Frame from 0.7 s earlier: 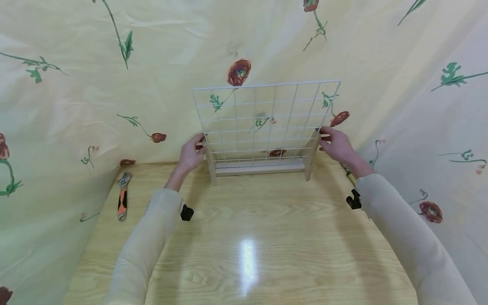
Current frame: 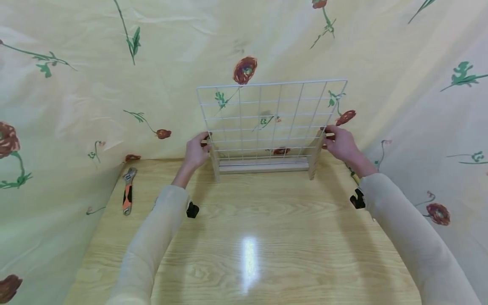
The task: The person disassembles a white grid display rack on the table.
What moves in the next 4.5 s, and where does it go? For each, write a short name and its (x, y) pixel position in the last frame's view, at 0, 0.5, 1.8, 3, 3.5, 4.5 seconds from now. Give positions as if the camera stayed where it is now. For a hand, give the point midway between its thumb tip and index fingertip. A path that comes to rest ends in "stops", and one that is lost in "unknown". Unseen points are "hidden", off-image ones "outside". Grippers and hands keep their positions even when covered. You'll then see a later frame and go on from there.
white wire grid panel: (268, 128) (268, 129) (267, 135) (265, 140) (264, 143) (262, 149)
wooden rack base: (264, 167) (263, 168) (262, 175) (262, 179) (261, 181) (259, 186)
left hand: (218, 140) (218, 142) (215, 150) (212, 158) (211, 161) (208, 168)
right hand: (331, 135) (330, 135) (331, 141) (329, 144) (329, 145) (327, 149)

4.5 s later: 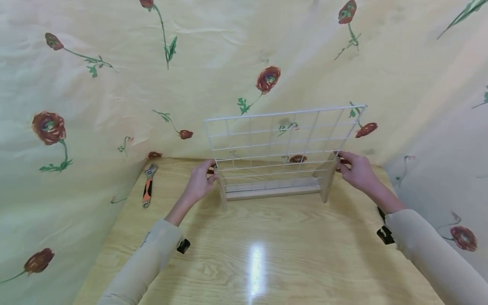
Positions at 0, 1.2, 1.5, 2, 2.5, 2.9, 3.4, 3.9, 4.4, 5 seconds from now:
white wire grid panel: (279, 154) (277, 159) (275, 161) (273, 161) (271, 164) (270, 165) (267, 167) (265, 168) (262, 168) (258, 168)
wooden rack base: (274, 191) (270, 196) (269, 197) (267, 198) (266, 200) (265, 200) (263, 202) (260, 204) (258, 204) (256, 204)
left hand: (226, 170) (222, 176) (220, 177) (218, 179) (217, 181) (215, 182) (213, 184) (209, 186) (207, 187) (203, 189)
right hand: (345, 159) (342, 164) (342, 164) (340, 165) (339, 166) (338, 167) (335, 168) (332, 169) (329, 169) (326, 168)

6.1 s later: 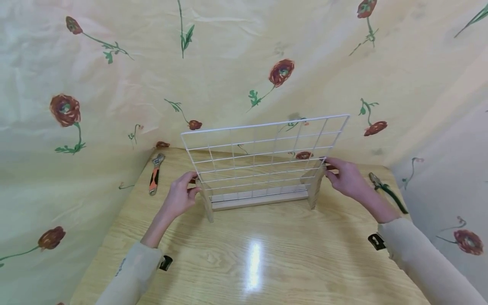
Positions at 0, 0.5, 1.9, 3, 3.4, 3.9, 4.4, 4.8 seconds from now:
white wire grid panel: (262, 164) (260, 164) (256, 165) (252, 167) stops
left hand: (208, 183) (206, 184) (203, 186) (198, 189) stops
right hand: (331, 165) (330, 166) (326, 164) (322, 164) stops

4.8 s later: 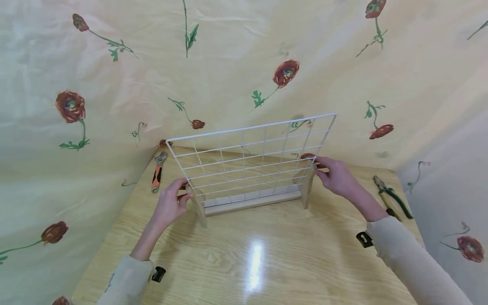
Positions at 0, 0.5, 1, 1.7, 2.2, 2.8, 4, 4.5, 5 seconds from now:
white wire grid panel: (252, 167) (252, 168) (252, 167) (252, 167) (251, 164) (252, 159) (251, 145) (253, 137) (253, 129)
right hand: (322, 164) (321, 160) (263, 170) (259, 164) (260, 160) (260, 156) (261, 144) (262, 138) (264, 130)

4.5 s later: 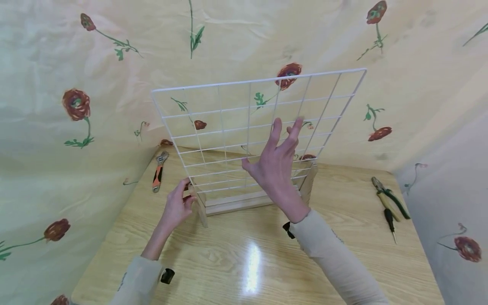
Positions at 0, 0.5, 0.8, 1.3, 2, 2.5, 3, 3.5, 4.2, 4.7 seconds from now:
white wire grid panel: (256, 137) (256, 129) (261, 124) (272, 130) (328, 161) (334, 170) (332, 171) (329, 172) stops
right hand: (265, 138) (267, 130) (272, 126) (286, 134) (330, 162) (334, 173) (332, 173) (329, 174) stops

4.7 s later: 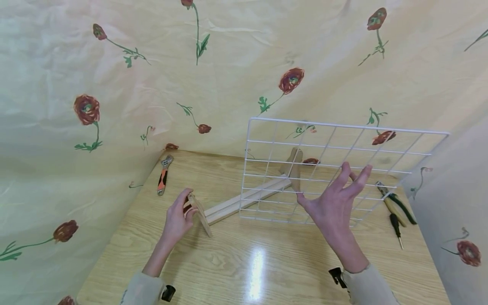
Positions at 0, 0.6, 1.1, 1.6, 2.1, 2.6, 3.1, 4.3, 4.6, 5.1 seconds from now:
wooden rack base: (252, 199) (250, 199) (248, 199) (245, 197) (243, 196) (242, 196) (240, 196) (230, 194) stops
left hand: (204, 200) (204, 201) (203, 203) (203, 204) (202, 206) (202, 207) (201, 209) (198, 211) stops

